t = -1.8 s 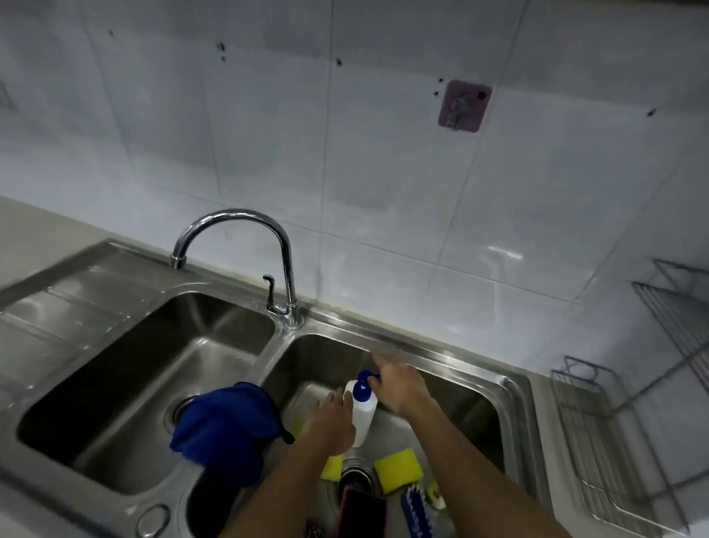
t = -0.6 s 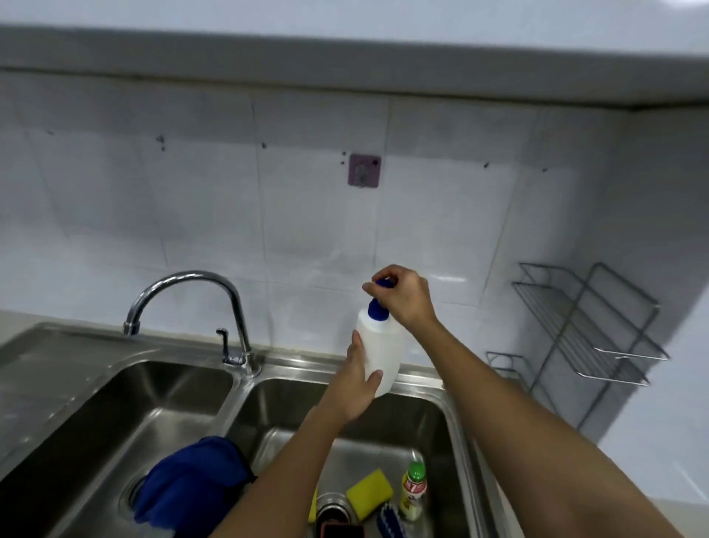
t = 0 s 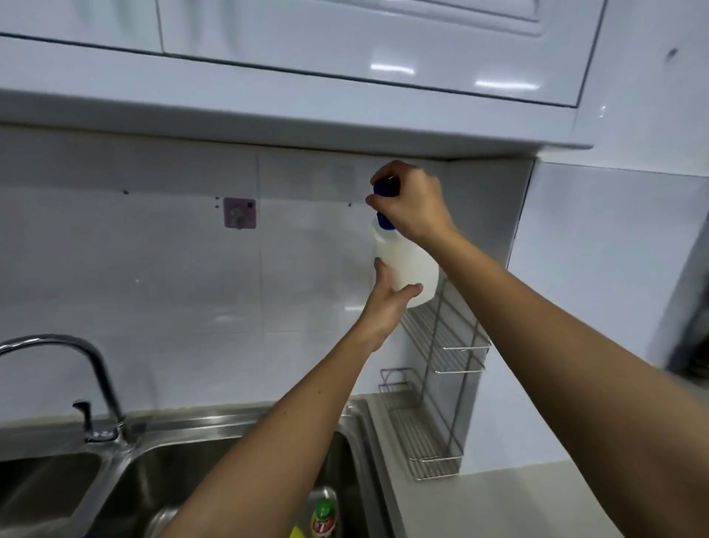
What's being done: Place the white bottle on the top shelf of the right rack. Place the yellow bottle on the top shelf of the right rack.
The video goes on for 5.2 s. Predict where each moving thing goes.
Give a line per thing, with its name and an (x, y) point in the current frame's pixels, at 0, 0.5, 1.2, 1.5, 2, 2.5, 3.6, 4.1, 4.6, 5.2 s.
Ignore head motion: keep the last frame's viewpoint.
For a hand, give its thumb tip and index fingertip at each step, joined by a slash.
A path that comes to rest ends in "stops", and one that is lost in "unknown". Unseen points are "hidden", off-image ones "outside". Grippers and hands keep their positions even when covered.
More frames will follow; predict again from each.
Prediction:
white pump bottle: (404, 257) (429, 262) (421, 268) stops
yellow dish soap bottle: (322, 520) (322, 520) (322, 520) (322, 520) (322, 520) hidden (321, 516) (336, 389) (426, 274) (439, 289)
left hand: (420, 284)/(392, 251) (451, 284)/(412, 259) (425, 281)/(407, 262) (384, 307)/(376, 278) (265, 422)/(264, 383) outside/(210, 503) outside/(311, 509) (336, 421)/(334, 382) (425, 314)/(420, 277) (436, 312)/(432, 296)
right hand: (372, 195)/(374, 182) (420, 203)/(424, 194) (430, 223)/(426, 202) (425, 260)/(430, 227) (320, 383)/(327, 346) (268, 494)/(275, 452) (327, 516)/(320, 495) (337, 368)/(333, 356) (430, 243)/(422, 229) (447, 265)/(443, 261)

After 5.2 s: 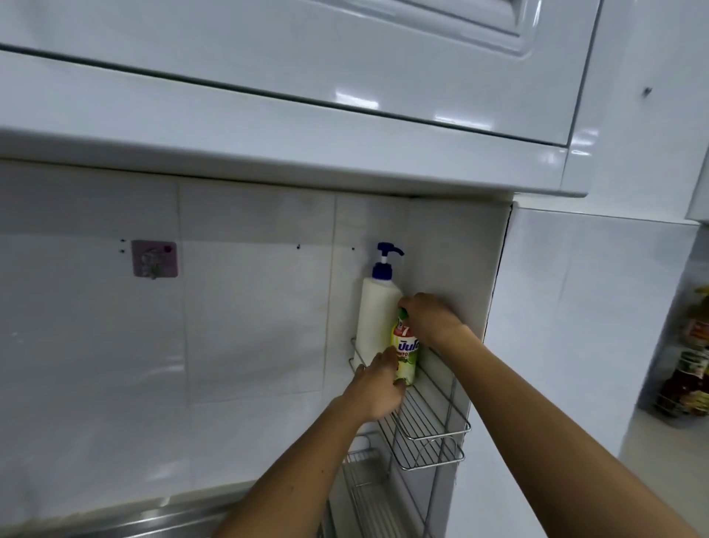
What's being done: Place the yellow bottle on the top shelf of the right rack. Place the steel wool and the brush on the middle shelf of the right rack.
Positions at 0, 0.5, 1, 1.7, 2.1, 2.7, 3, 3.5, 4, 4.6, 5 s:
left hand: (401, 379)/(397, 356) (339, 393)/(332, 358) outside/(147, 530) outside outside outside outside outside outside outside outside
right hand: (413, 320)/(408, 313) (376, 332)/(375, 294) (250, 530)/(261, 475) outside outside outside outside outside outside outside outside

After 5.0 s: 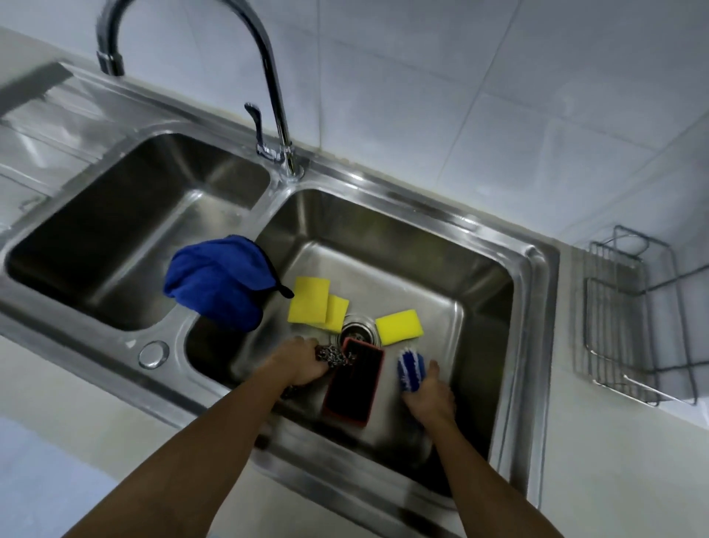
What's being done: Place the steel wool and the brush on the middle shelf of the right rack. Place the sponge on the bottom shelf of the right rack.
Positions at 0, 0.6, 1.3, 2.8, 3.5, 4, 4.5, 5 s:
steel wool scrubber: (328, 356) (627, 191) outside outside outside stops
blue scrub brush: (411, 371) (688, 216) outside outside stops
left hand: (326, 362)/(316, 347) (627, 182)/(659, 205) outside outside (554, 275)/(565, 235) (319, 339)/(324, 313) (327, 313)/(321, 282) (325, 319)/(321, 285)
right hand: (407, 390)/(432, 363) (672, 258)/outside outside outside (617, 343)/outside (389, 349)/(414, 320) (396, 336)/(404, 304) (368, 331)/(373, 299)

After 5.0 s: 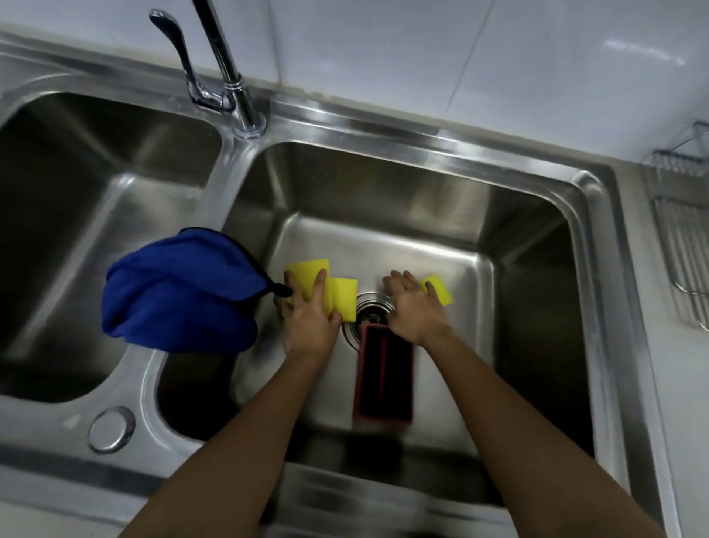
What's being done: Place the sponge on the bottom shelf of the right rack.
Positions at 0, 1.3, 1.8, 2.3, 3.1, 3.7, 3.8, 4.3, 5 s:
yellow sponge: (307, 278) (670, 127) outside outside outside stops
yellow sponge: (343, 298) outside outside (704, 174) (691, 180) stops
yellow sponge: (432, 292) (432, 292) (432, 292) (432, 292) (432, 292) (420, 291) (415, 286) (421, 216) outside
red and black scouring pad: (384, 373) (384, 373) (384, 373) (384, 373) (384, 373) (382, 381) (381, 373) (419, 351) outside
left hand: (335, 311)/(320, 269) (690, 177)/(675, 110) outside outside (542, 208)/(549, 175) (413, 331)/(423, 315) (409, 319)/(421, 307) (403, 260)/(437, 231) outside
right hand: (389, 313)/(386, 273) outside (704, 199)/outside outside outside (395, 385)/(410, 377) (379, 386)/(398, 378) (436, 358)/(437, 344) outside

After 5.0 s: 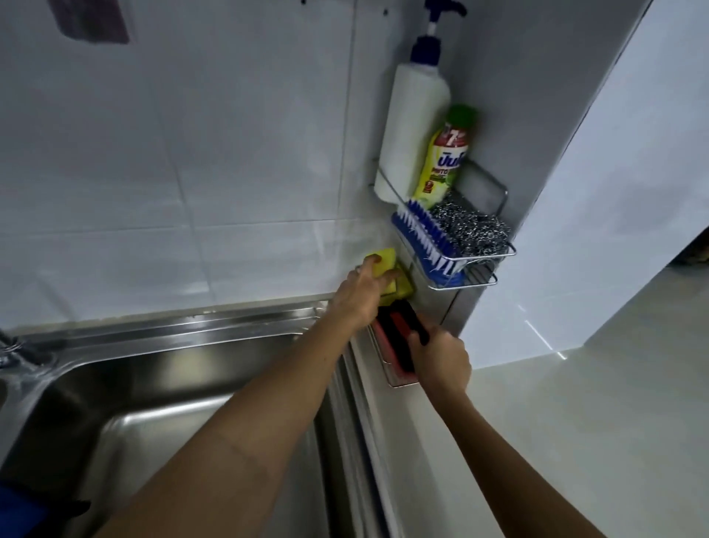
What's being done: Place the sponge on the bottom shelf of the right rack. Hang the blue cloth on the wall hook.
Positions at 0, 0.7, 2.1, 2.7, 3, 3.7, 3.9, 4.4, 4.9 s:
yellow sponge: (383, 268) (395, 270) (375, 286) stops
red and black scouring pad: (399, 336) (396, 336) (380, 346) (380, 346) (380, 346) hidden hidden hidden hidden
blue cloth: (20, 512) hidden (1, 527) (13, 515) outside (134, 293) (145, 264) (132, 245) (142, 274)
left hand: (371, 301)/(395, 267) (395, 278)/(393, 266) outside outside outside outside/(20, 244) outside/(17, 201) (1, 162)/(38, 184) (7, 239)/(12, 248)
right hand: (413, 331)/(415, 316) (405, 329)/(404, 310) outside/(34, 502) (4, 489)/outside outside outside outside/(33, 8) (102, 37)/(103, 73) (142, 198)/(145, 213)

